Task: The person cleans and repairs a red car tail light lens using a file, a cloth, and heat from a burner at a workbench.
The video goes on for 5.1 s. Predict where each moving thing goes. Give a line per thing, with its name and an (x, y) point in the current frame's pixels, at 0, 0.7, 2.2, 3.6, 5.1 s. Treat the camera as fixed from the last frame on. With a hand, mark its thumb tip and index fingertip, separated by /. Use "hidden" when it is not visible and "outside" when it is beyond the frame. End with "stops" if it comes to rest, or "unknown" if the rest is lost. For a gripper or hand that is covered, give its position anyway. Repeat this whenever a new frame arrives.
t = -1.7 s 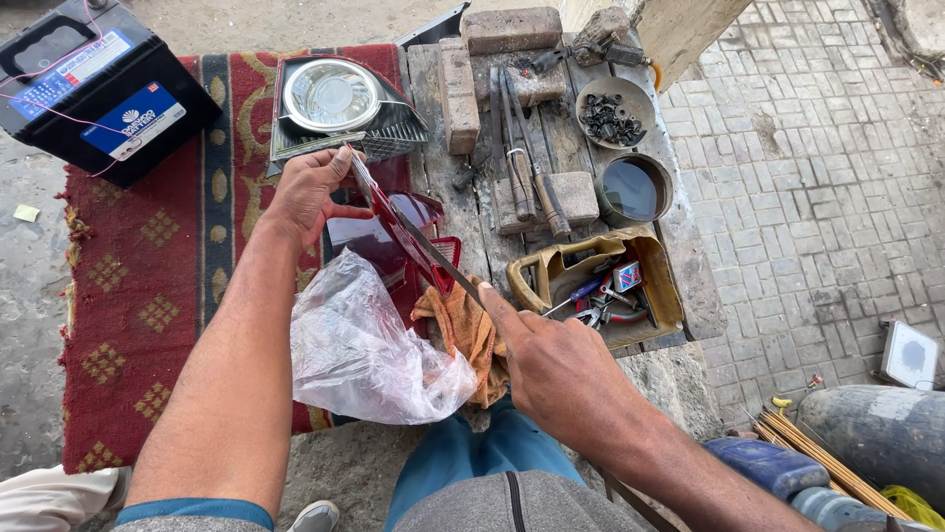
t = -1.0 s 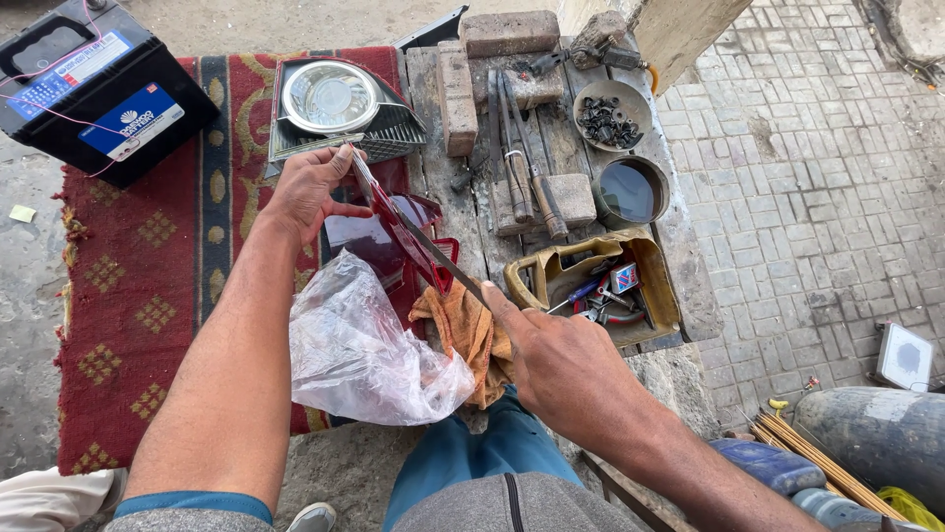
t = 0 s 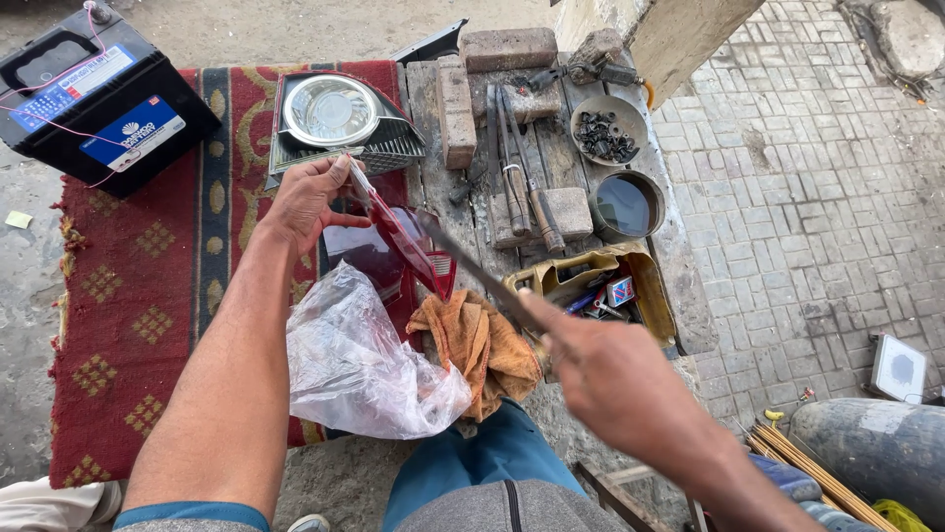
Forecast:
red tail light lens: (403, 236) (406, 248) (411, 212) (416, 218) (427, 226)
long flat metal file: (480, 276) (533, 135) stops
left hand: (349, 157)/(359, 175) (343, 158)/(358, 167) (361, 245)/(361, 239) (393, 141)/(371, 144) (405, 163)/(375, 151)
right hand: (552, 341)/(533, 289) (553, 180)/(554, 154) (445, 237)/(453, 237) (449, 243)/(458, 241) (553, 194)/(564, 177)

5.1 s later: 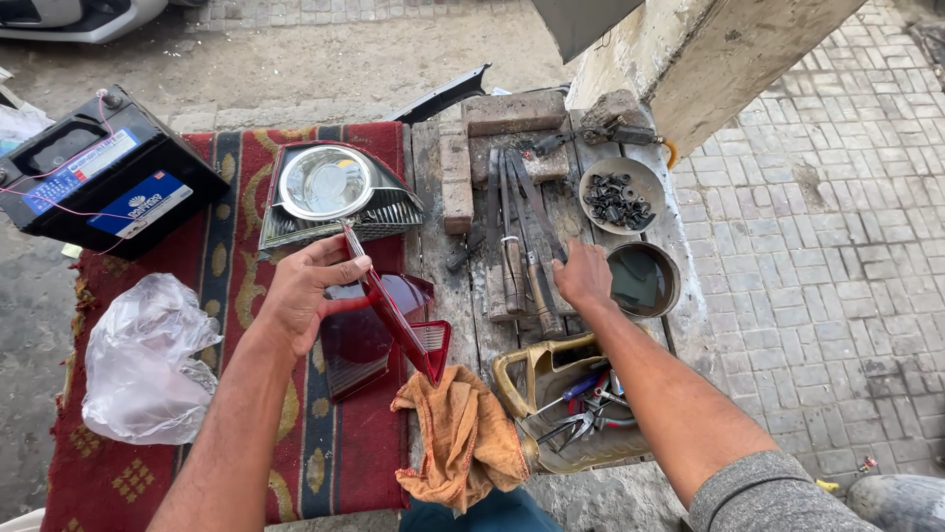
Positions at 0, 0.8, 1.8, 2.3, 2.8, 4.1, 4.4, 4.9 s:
red tail light lens: (400, 318) (397, 309) (396, 307) (395, 310) (415, 315) (386, 326) (382, 309) (385, 309)
long flat metal file: (537, 207) (537, 206) (542, 202) (544, 191) (476, 175) (432, 255) (420, 311) (399, 351)
left hand: (374, 259)/(355, 236) (371, 250)/(355, 233) (376, 245)/(360, 230) (371, 250)/(357, 234) (365, 257)/(354, 238) (330, 233)/(337, 220) (314, 220)/(322, 207) (309, 229)/(316, 219)
right hand: (554, 262)/(568, 242) (558, 262)/(562, 245) (568, 256)/(572, 236) (564, 234)/(572, 220) (526, 250)/(512, 249) (472, 334)/(466, 293) (486, 384)/(463, 342) (497, 447)/(459, 368)

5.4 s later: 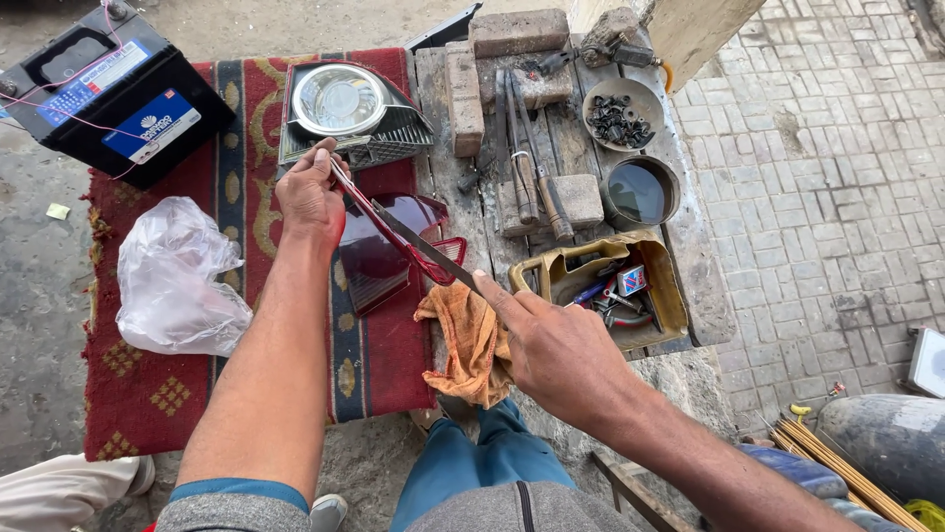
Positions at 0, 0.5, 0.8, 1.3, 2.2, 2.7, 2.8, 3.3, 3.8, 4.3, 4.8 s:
long flat metal file: (430, 250) (430, 248) (429, 247) (431, 248) (434, 250) (435, 251) (435, 251) (439, 258) stops
left hand: (327, 152)/(332, 144) (329, 152)/(334, 144) (329, 151)/(334, 143) (331, 150)/(336, 143) (337, 149)/(336, 141) (339, 147)/(338, 141) (338, 146)/(337, 139) stops
right hand: (523, 333)/(482, 268) (520, 336)/(481, 272) (519, 336)/(480, 270) (517, 336)/(481, 272) (497, 355)/(483, 277) (501, 356)/(486, 280) (506, 354)/(485, 278) (497, 360)/(486, 283) (516, 354)/(488, 282) (532, 352)/(490, 285) (527, 357)/(491, 290)

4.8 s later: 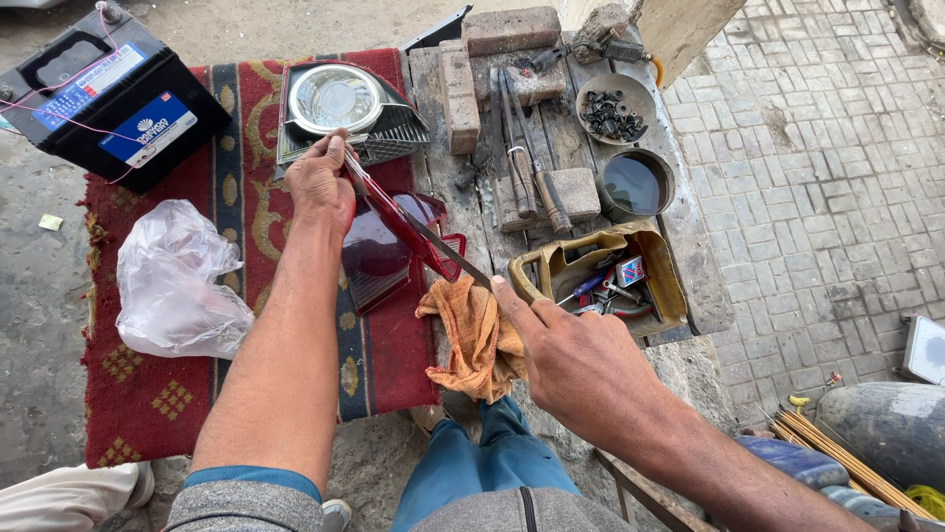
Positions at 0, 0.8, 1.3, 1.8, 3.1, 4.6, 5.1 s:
red tail light lens: (403, 222) (405, 221) (405, 220) (406, 213) (426, 227) (415, 210) (416, 204)
long flat metal file: (450, 254) (455, 254) (454, 253) (474, 251) (540, 110) (534, 120) (531, 117)
left hand: (342, 138)/(341, 132) (343, 137)/(343, 131) (342, 136)/(342, 129) (340, 131)/(341, 125) (348, 130)/(351, 124) (362, 103)/(366, 98) (368, 100)/(372, 92)
right hand: (537, 344)/(499, 279) (553, 345)/(507, 279) (555, 348)/(508, 279) (575, 332)/(531, 269) (555, 167)/(562, 142) (557, 195)/(553, 166) (555, 195)/(552, 166)

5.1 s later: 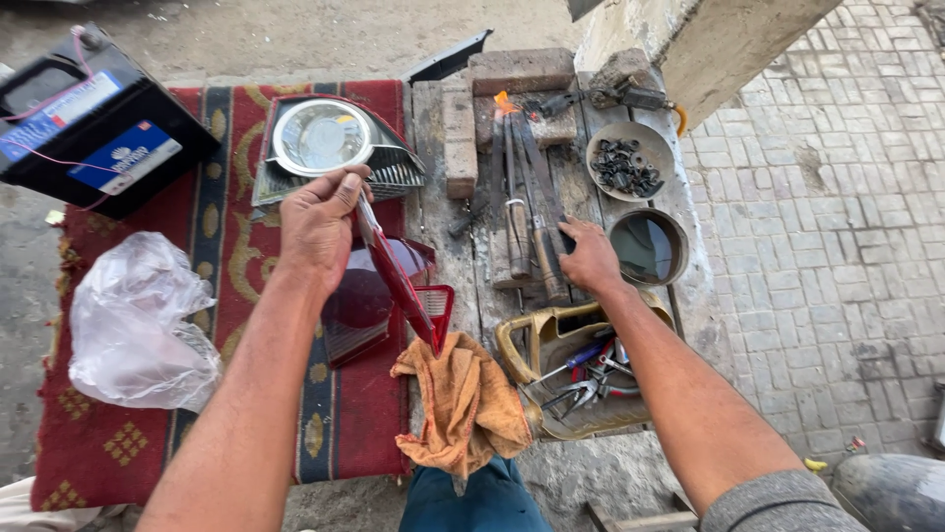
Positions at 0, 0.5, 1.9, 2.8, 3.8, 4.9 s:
long flat metal file: (542, 174) (541, 179) (542, 181) (544, 175) (465, 157) (457, 318)
left hand: (361, 176)/(367, 166) (360, 174)/(365, 164) (340, 174)/(347, 163) (343, 173)/(344, 162) (338, 176)/(339, 167) (307, 201)/(308, 189)
right hand: (561, 257)/(560, 226) (561, 258)/(559, 226) (563, 260)/(561, 227) (556, 223)/(569, 203) (496, 235)/(504, 216) (568, 393)/(514, 339)

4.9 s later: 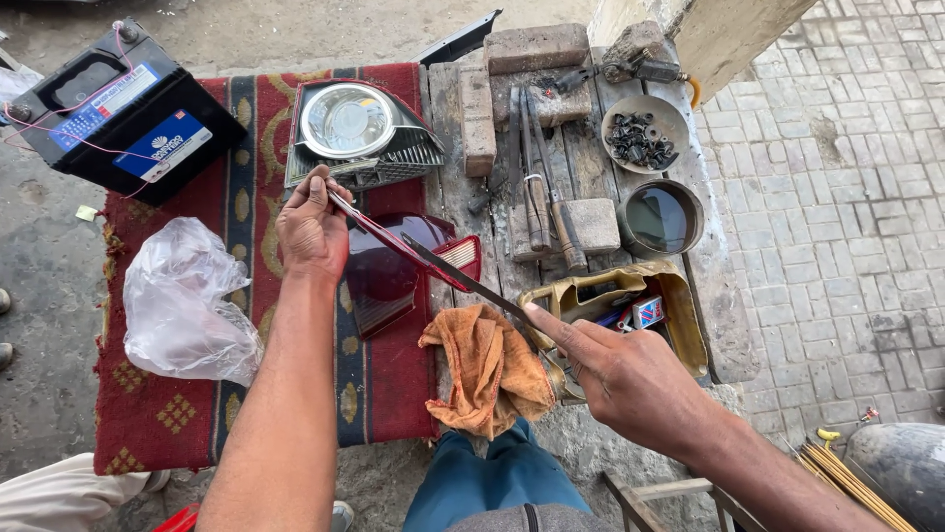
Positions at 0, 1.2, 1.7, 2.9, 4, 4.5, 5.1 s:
red tail light lens: (411, 245) (409, 246) (410, 245) (415, 245) (412, 230) (422, 251) (439, 252)
long flat metal file: (475, 287) (474, 287) (474, 288) (479, 293) (523, 304) (600, 155) (558, 135)
left hand: (322, 180)/(322, 168) (319, 181)/(321, 170) (324, 178)/(324, 167) (336, 169)/(336, 161) (333, 158)/(335, 150) (341, 162)/(347, 151) (375, 160)/(380, 148)
right hand: (587, 357)/(533, 305) (582, 365)/(535, 309) (571, 372)/(534, 315) (566, 381)/(534, 321) (602, 360)/(566, 316) (604, 211)/(602, 169) (577, 187)/(581, 158)

